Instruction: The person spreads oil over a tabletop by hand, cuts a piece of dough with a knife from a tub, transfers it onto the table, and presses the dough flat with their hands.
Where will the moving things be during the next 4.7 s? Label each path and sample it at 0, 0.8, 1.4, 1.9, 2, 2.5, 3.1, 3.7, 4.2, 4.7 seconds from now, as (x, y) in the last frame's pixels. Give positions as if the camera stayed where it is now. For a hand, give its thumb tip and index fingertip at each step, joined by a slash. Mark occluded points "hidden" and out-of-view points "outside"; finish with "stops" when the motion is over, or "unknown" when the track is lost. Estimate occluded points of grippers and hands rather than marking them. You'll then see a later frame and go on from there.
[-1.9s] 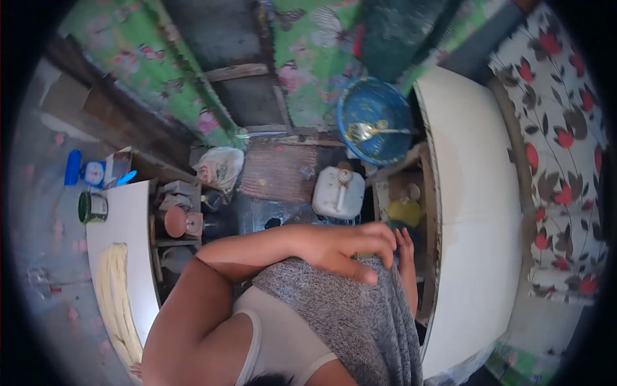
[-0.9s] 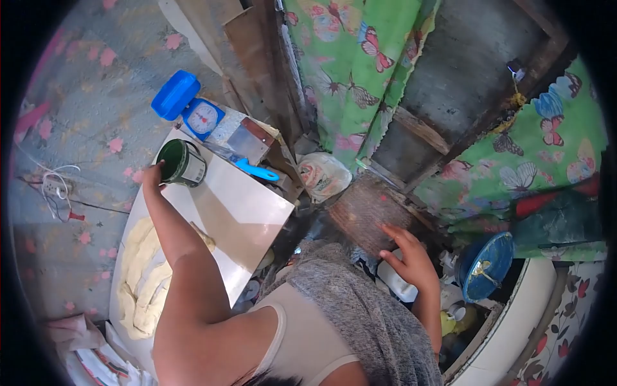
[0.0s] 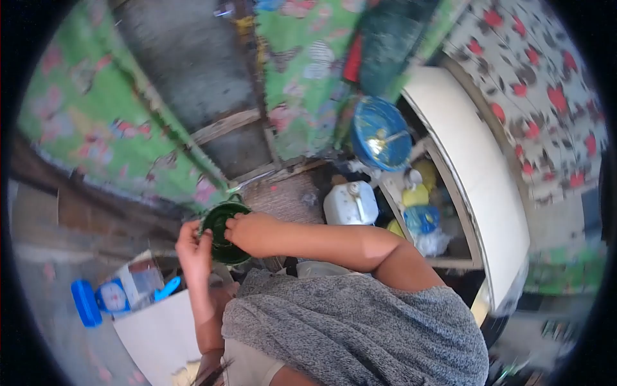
green plastic cup: (226, 233) (427, 215) (460, 205) (441, 222) (440, 225) (424, 223) (363, 217) (261, 234) (203, 275) (180, 310)
left hand: (206, 231)/(202, 224) (439, 200)/(438, 190) (475, 195)/(473, 189) (455, 209)/(452, 204) (453, 211)/(451, 205) (432, 213)/(430, 208) (359, 220)/(352, 207) (234, 242)/(228, 231) (180, 288)/(173, 280) (166, 323)/(160, 317)
right hand: (245, 243)/(235, 235) (420, 220)/(417, 218) (503, 232)/(505, 233) (475, 177)/(481, 169) (475, 196)/(480, 185) (479, 180)/(484, 177) (348, 226)/(343, 223) (242, 229)/(234, 221) (186, 279)/(179, 270) (166, 302)/(164, 294)

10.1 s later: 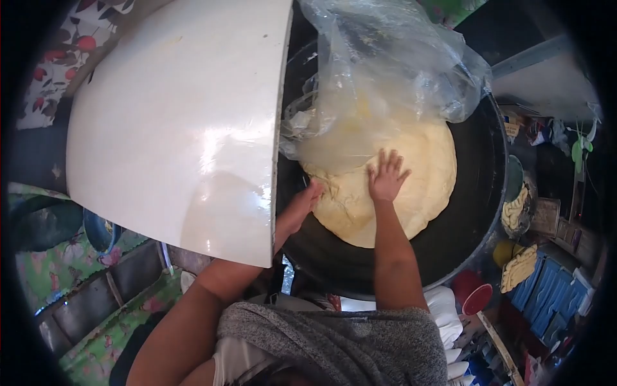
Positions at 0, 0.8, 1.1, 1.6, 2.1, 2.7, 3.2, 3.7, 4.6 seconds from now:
left hand: (321, 184)/(325, 186) (281, 315)/(301, 285) (216, 306)/(237, 285) (212, 301)/(231, 291) (362, 245)/(362, 229) (381, 187)/(387, 168) (359, 193)/(349, 170) (348, 231)/(343, 211) (356, 208)/(347, 200)
right hand: (365, 171)/(376, 153) (361, 200)/(373, 168) (279, 271)/(294, 238) (278, 332)/(302, 308) (431, 225)/(444, 212) (412, 176)/(422, 160) (363, 204)/(371, 181) (332, 176)/(338, 158) (372, 216)/(376, 207)

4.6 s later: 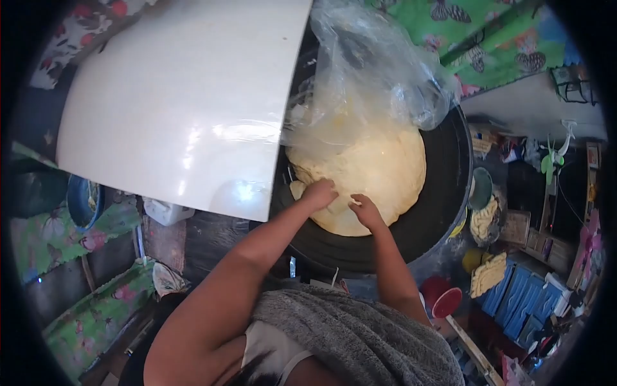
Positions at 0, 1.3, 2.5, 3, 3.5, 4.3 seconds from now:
knife with blue handle: hidden (110, 365) (133, 370) (77, 333) hidden (382, 281)
left hand: (336, 195)/(328, 189) (141, 241)/(146, 228) (141, 354)/(139, 356) (83, 329)/(85, 331) (87, 275)/(80, 281) (276, 275)/(291, 261)
right hand: (349, 204)/(353, 198) (190, 173)/(198, 138) (117, 270)/(111, 256) (116, 266)/(112, 245) (147, 279)/(153, 247) (369, 273)/(385, 258)

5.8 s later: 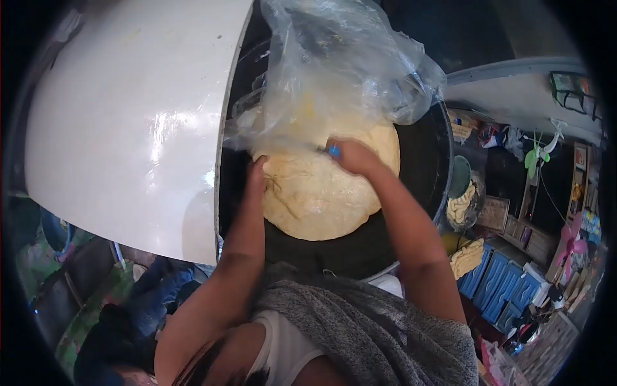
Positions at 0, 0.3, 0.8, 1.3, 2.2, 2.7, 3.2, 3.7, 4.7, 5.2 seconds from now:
knife with blue handle: (320, 150) (365, 131) (291, 155) (312, 168) (309, 169) (391, 194) (311, 180) (391, 198) (406, 201) (420, 215)
clear plastic sheet: (337, 68) (337, 66) (332, 86) stops
piece of dough: (307, 203) (307, 203) (304, 203) (300, 205) (299, 211) (308, 206) (299, 212) (316, 208) (322, 215) (319, 210)
left hand: (262, 156)/(263, 153) (259, 149)/(267, 148) (272, 165)/(266, 157) (274, 173)/(273, 164) (292, 200)/(287, 190) (283, 156)/(268, 161) (310, 225)/(298, 218) (300, 168)/(287, 170) (319, 239)/(307, 228) (310, 176)/(315, 182)
right hand: (334, 156)/(333, 150) (370, 140)/(371, 131) (305, 163)/(296, 155) (336, 181)/(316, 167) (306, 173)/(286, 164) (404, 206)/(392, 189) (309, 182)/(291, 172) (406, 209)/(388, 193) (415, 207)/(398, 195) (426, 232)/(428, 215)

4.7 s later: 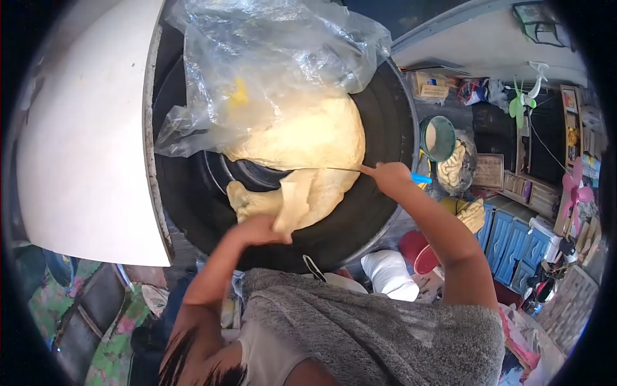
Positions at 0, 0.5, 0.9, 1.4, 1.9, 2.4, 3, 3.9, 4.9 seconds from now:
knife with blue handle: (371, 172) (388, 184) (391, 179) (392, 175) (358, 184) (376, 180) (390, 186) (358, 185) (324, 153)
left hand: (284, 227)/(273, 218) (272, 166)/(279, 171) (309, 198)/(305, 197) (295, 176)/(290, 175) (311, 185)/(318, 190) (307, 229)/(304, 227) (314, 184)/(316, 181) (339, 197)/(339, 201) (301, 230)/(300, 214)
right hand: (382, 176)/(361, 167) (399, 202)/(398, 183) (394, 194)/(400, 178) (394, 194)/(401, 179) (367, 191)/(359, 176) (384, 185)/(369, 173) (399, 202)/(398, 188) (367, 191)/(357, 178) (313, 182)/(313, 171)

